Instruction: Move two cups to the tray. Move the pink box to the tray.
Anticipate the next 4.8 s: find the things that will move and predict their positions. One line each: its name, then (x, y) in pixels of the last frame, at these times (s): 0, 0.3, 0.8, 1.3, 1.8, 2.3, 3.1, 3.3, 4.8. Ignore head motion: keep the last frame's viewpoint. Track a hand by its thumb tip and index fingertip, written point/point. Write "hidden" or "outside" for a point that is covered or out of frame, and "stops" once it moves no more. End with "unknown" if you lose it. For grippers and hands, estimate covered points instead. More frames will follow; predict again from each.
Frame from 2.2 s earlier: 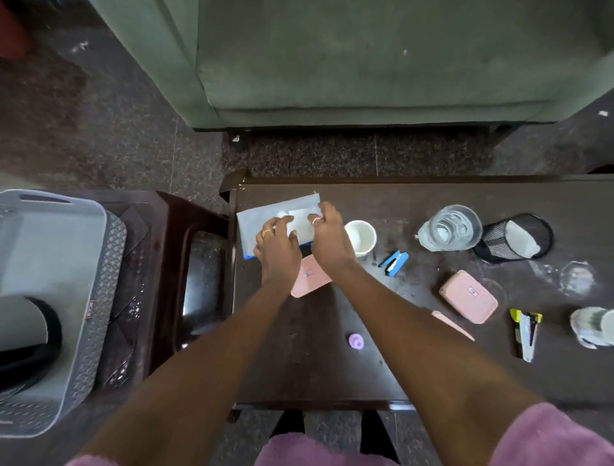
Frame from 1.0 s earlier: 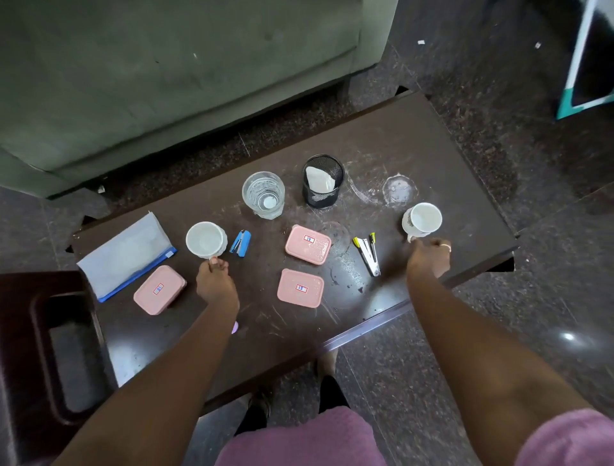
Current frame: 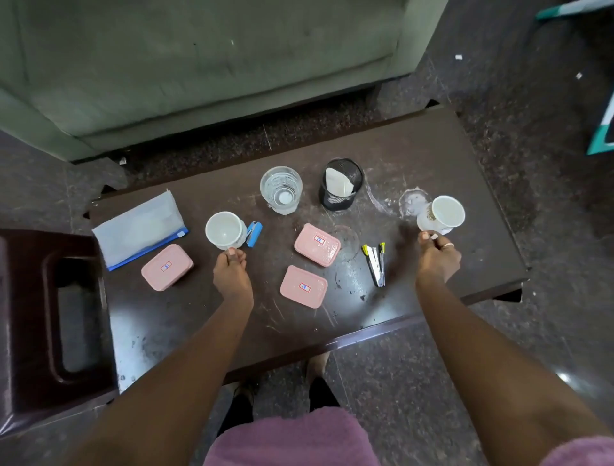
white cup: (225, 231) (177, 215) outside outside outside outside stops
white patterned cup: (442, 215) (386, 128) outside outside outside outside outside stops
pink lidded box: (167, 267) (167, 267) (167, 267) (167, 267) (167, 267) (167, 267) (167, 267) (159, 267) outside
pink lidded box: (304, 286) (304, 286) (304, 286) (304, 286) (304, 286) (304, 286) (304, 286) (304, 286) (77, 264)
left hand: (230, 249)/(241, 251) (184, 238)/(198, 235) outside outside outside outside outside (128, 261)/(123, 251) outside
right hand: (423, 236)/(422, 235) (377, 166)/(379, 163) outside outside outside outside outside (138, 241)/(140, 236) (93, 281)/(59, 241)

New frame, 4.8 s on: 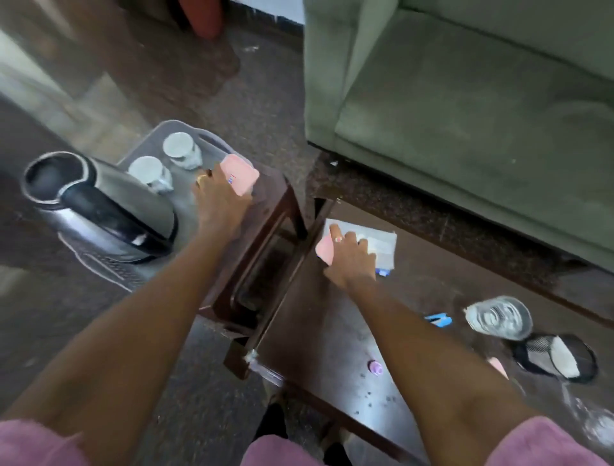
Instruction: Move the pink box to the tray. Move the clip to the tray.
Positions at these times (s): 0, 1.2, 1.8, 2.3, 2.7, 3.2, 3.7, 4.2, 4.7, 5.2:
pink lidded box: (238, 175) (194, 170) (184, 175) stops
pink lidded box: (327, 248) (223, 182) (230, 175) stops
pink lidded box: (497, 367) (497, 367) (497, 367) (497, 367) (499, 373) (460, 359) (284, 212) (191, 200) stops
left hand: (248, 193)/(217, 170) (188, 181)/(167, 167) (216, 176)/(213, 159) (382, 292)/(385, 274) (466, 362)/(471, 347) (448, 344)/(439, 342) (266, 211)/(268, 212) (184, 219)/(183, 223) (191, 222)/(189, 219) (206, 206)/(194, 195)
right hand: (329, 268)/(333, 226) (230, 182)/(231, 160) (246, 178)/(245, 168) (397, 302)/(398, 295) (486, 379)/(504, 359) (442, 376)/(458, 356) (288, 223)/(293, 200) (212, 188)/(201, 176) (210, 193)/(209, 187) (227, 194)/(228, 188)

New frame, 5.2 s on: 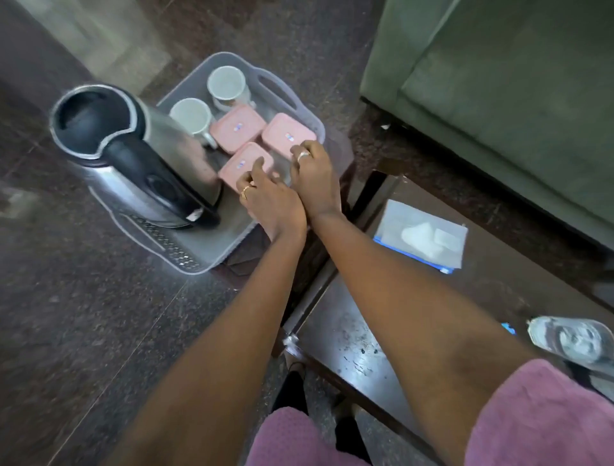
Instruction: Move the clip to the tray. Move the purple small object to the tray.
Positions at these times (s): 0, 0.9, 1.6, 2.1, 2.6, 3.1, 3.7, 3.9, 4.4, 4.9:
small blue stapler: (508, 329) (507, 337) (486, 323) (362, 198) (254, 198) (248, 206) (241, 215) stops
yellow and silver stapler: hidden outside (521, 401) (394, 239) (259, 166) (264, 191) (269, 195) (267, 193) (264, 186) (264, 186)
left hand: (271, 176)/(255, 159) (506, 349)/(490, 310) (479, 325)/(477, 308) (357, 208)/(350, 185) (247, 210)/(240, 202) (260, 197)/(238, 196) (245, 199)/(236, 189) (263, 166)/(260, 159) (410, 300)/(413, 289) (399, 361)/(402, 350)
right hand: (295, 163)/(295, 156) (564, 452)/(578, 436) (533, 420)/(535, 402) (406, 254)/(403, 220) (278, 169)/(252, 147) (274, 180)/(256, 181) (281, 176)/(274, 167) (297, 165)/(289, 160) (433, 297)/(426, 293) (423, 365)/(419, 366)

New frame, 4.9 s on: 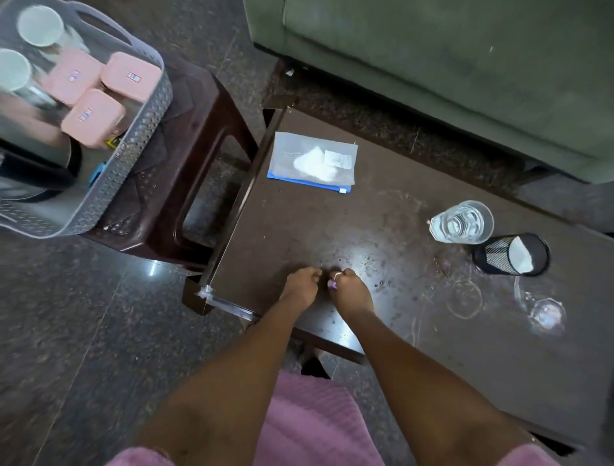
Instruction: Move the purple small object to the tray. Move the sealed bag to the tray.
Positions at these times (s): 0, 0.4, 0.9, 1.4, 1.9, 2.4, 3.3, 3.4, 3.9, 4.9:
small purple bottle: (332, 283) (264, 201) (107, 143) (109, 155) (112, 154) (112, 154) (112, 154) (112, 154) (112, 154) hidden
translucent zip bag with blue seal: (313, 162) (313, 162) (313, 162) (313, 162) (313, 162) (314, 159) (300, 155) (289, 140) (107, 59) (99, 100)
left hand: (312, 283)/(318, 275) (250, 207)/(260, 200) (93, 145)/(103, 144) (97, 154)/(118, 161) (237, 145)/(244, 129) (300, 157)/(265, 145) (268, 148)/(256, 152) (255, 139)/(243, 142) (76, 88)/(47, 93) (90, 126)/(81, 150)
right hand: (335, 282)/(335, 285) (263, 199)/(270, 208) (103, 140)/(105, 134) (101, 141)/(120, 145) (261, 135)/(264, 133) (321, 162)/(352, 154) (330, 149)/(337, 147) (322, 132)/(328, 125) (161, 40)/(147, 15) (115, 69)/(103, 25)

